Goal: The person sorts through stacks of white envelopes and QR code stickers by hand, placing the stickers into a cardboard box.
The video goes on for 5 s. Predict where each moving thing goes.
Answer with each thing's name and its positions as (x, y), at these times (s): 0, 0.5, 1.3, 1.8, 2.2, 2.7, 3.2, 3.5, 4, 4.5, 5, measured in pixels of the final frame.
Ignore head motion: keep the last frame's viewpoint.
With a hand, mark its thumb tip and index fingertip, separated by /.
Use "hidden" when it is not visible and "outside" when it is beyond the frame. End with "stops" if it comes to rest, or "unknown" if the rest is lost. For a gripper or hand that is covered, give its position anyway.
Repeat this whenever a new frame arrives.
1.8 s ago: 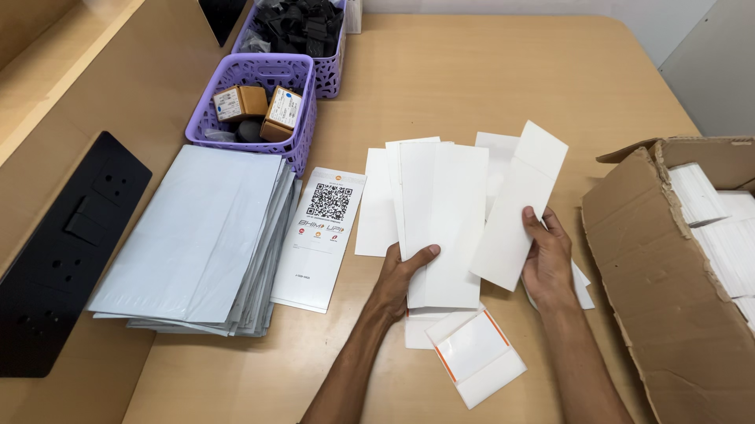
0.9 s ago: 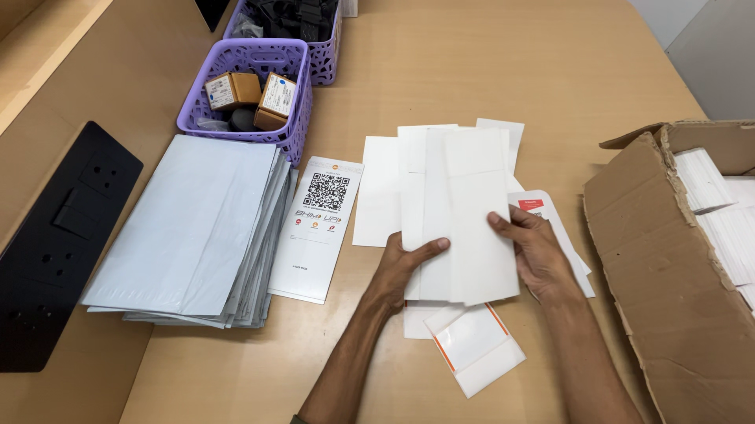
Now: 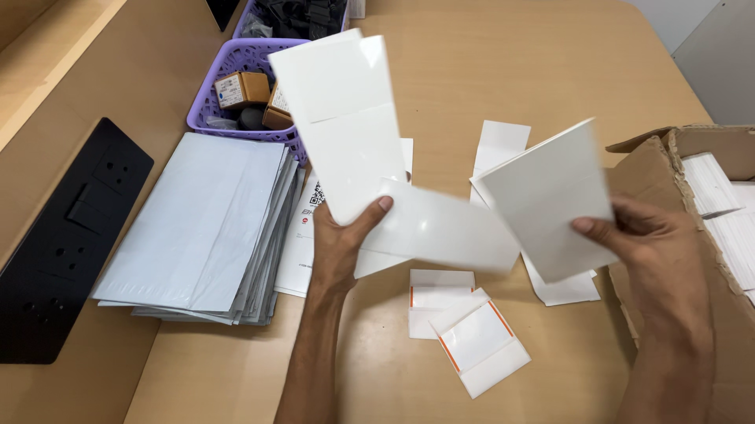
stack of long white sticker sheets: (344, 135) (400, 187) (456, 206) (461, 217) (479, 204) (457, 235) (449, 227) (446, 229) (442, 232) (450, 229) (569, 380)
left hand: (389, 204)/(389, 186) (402, 202)/(403, 190) (451, 219)/(455, 229) (469, 229)/(464, 237) (414, 215)/(403, 193) (405, 221)/(403, 198) (377, 217)/(379, 202) (374, 231)/(383, 203) (374, 223)/(378, 214) (374, 206)/(375, 193) (541, 317)/(550, 256)
right hand: (578, 223)/(581, 201) (489, 261)/(482, 247) (487, 214)/(473, 208) (480, 219)/(465, 212) (507, 224)/(500, 186) (500, 257)/(468, 212) (508, 237)/(506, 221) (515, 241)/(499, 223) (513, 251)/(503, 226) (542, 254)/(526, 221) outside

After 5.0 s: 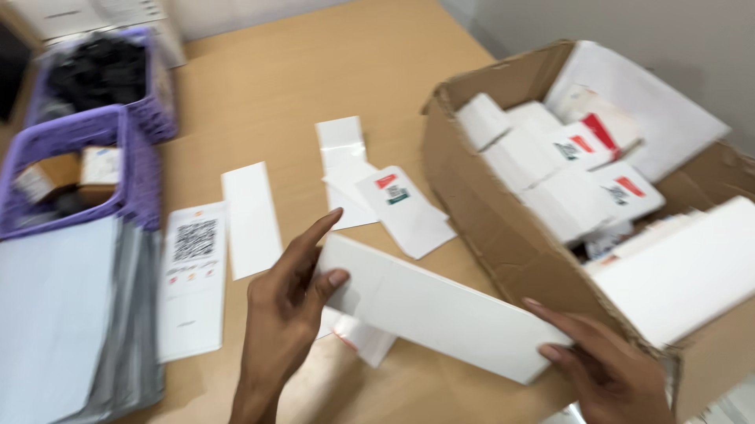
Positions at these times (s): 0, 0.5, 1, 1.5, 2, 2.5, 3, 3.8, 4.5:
stack of long white sticker sheets: (434, 309) (708, 218) (711, 270) (704, 286) (692, 280) (692, 280) hidden hidden hidden
plain white sticker strip: (349, 184) (349, 184) (349, 184) (349, 184) (349, 184) (349, 184) (341, 195) (295, 194) (312, 182)
white envelope with red and green QR label: (405, 212) (405, 212) (405, 212) (405, 212) (405, 212) (405, 212) (393, 222) (357, 208) (331, 221)
left hand: (346, 271)/(337, 218) (635, 234)/(623, 211) (651, 279)/(634, 261) (652, 294)/(627, 288) (643, 310)/(629, 251) (321, 225)/(284, 193) (285, 242)/(265, 232) (281, 209)/(281, 199) (290, 207)/(299, 203)
right hand: (546, 348)/(539, 304) outside outside outside outside (438, 293)/(438, 264) (376, 247)/(400, 193) (355, 200)/(362, 195) (339, 204)/(337, 197)

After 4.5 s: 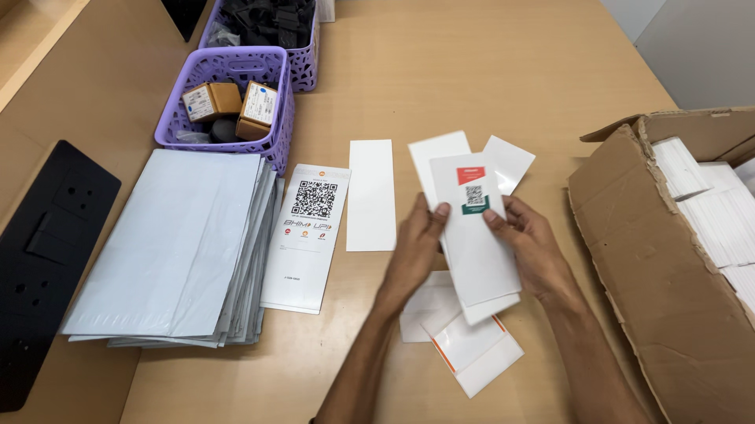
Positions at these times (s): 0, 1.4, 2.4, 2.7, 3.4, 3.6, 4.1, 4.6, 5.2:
plain white sticker strip: (370, 194) (391, 169) (459, 212) (440, 212) (423, 202) (457, 217) (505, 209) (537, 192) (480, 231)
plain white sticker strip: (446, 177) (544, 313) (460, 306) (439, 215) (420, 207) (467, 213) (444, 209) (460, 192) (423, 252)
white envelope with red and green QR label: (475, 228) (531, 245) (532, 223) (541, 210) (577, 282) stops
left hand: (445, 202)/(445, 199) (395, 212)/(383, 209) (454, 206)/(422, 178) (427, 208)/(427, 200) (412, 194)/(408, 191) (443, 204)/(436, 204) (429, 193)/(438, 195) (418, 205)/(408, 184) (386, 176)/(389, 175)
right hand: (489, 213)/(481, 204) (539, 237)/(547, 229) (514, 212)/(512, 198) (534, 203)/(535, 189) (533, 212)/(543, 197) (475, 225)/(474, 208) (516, 211)/(511, 196) (549, 198)/(546, 186) (498, 234)/(487, 217)

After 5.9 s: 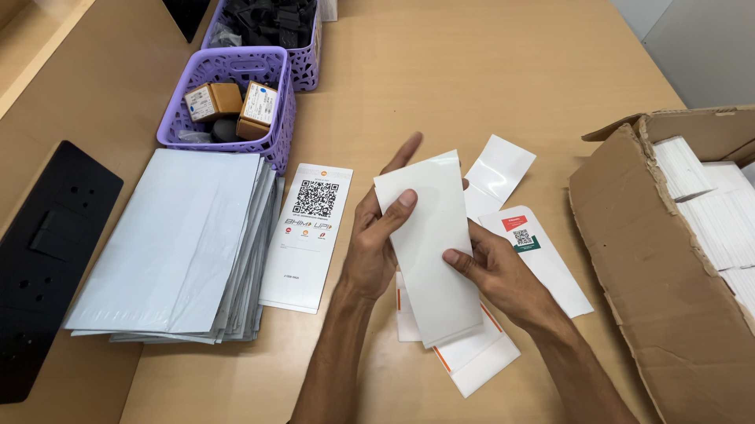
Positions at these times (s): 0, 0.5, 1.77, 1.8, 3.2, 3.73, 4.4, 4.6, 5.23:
plain white sticker strip: (433, 247) (434, 237) (395, 218) (396, 219) (432, 224) (441, 225) outside outside outside
plain white sticker strip: (433, 247) (435, 237) (394, 218) (395, 219) (432, 224) (441, 224) outside outside outside
white envelope with red and green QR label: (538, 259) (538, 259) (527, 259) (528, 259) (473, 208) (479, 210) outside outside outside
left hand: (412, 193)/(421, 147) (443, 239)/(451, 240) (401, 198)/(416, 183) (401, 199)/(416, 183) (436, 201)/(394, 175) (436, 198)/(386, 151) (628, 402)/(648, 345) (679, 392)/(713, 372) outside
right hand: (445, 253)/(440, 223) (440, 261)/(435, 253) (504, 272)/(543, 214) (504, 272)/(543, 213) (460, 231)/(458, 210) (465, 227)/(450, 215) outside outside outside

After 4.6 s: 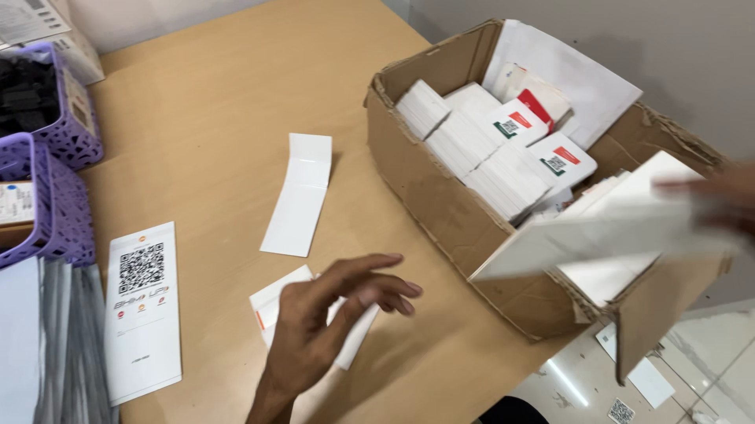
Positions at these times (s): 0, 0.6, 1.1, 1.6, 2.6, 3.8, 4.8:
plain white sticker strip: (608, 236) (622, 229) (614, 224) (580, 233) hidden hidden hidden
plain white sticker strip: (608, 236) (621, 229) (614, 224) hidden hidden hidden hidden
white envelope with red and green QR label: (608, 241) (630, 271) hidden hidden hidden hidden hidden
glossy creased white strip: (298, 194) (298, 194) (298, 194) (298, 194) (249, 224) (223, 228) (251, 232)
orange-edged square sticker: (352, 332) (352, 332) (352, 332) (352, 332) (322, 319) (287, 328) (316, 257)
orange-edged square sticker: (274, 300) (274, 300) (274, 300) (274, 300) (274, 300) (293, 314) (312, 264)
left hand: (373, 286)/(394, 258) outside (538, 225)/(544, 219) (412, 229)/(406, 199) (260, 274)/(207, 261) (227, 281)/(197, 271) (268, 284)/(214, 268)
right hand: (639, 236)/(626, 195) (614, 201)/(579, 190) (625, 227)/(577, 189) unknown

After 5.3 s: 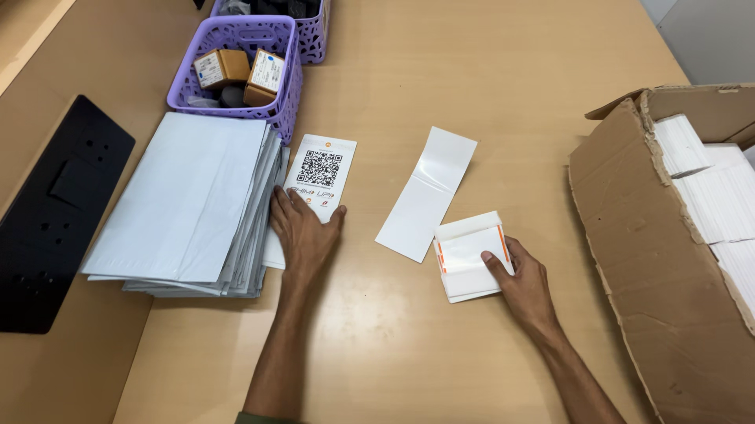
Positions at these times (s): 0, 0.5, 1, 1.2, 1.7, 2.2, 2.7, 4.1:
orange-edged square sticker: (474, 256) (473, 258) (475, 257) (474, 256) (477, 257) (488, 250) stops
orange-edged square sticker: (474, 261) (474, 264) (475, 263) (474, 262) (477, 263) (487, 256) (492, 264) (492, 264)
BHIM UPI QR stickers: (311, 200) (326, 215) (320, 216) (327, 216) (327, 215) (314, 202) (346, 207) (480, 220)
left hand: (342, 209)/(289, 186) (357, 218)/(301, 199) (354, 211)/(296, 193) (363, 218)/(297, 188) (363, 219)/(310, 192) (330, 210)/(321, 189) (335, 197)/(310, 183) (387, 195)/(388, 191)
right hand: (484, 254)/(492, 241) (484, 255)/(490, 240) (486, 254)/(493, 238) (486, 255)/(493, 239) (487, 256)/(499, 237) (501, 248)/(517, 226) (430, 300)/(447, 239) (531, 231)/(553, 216)

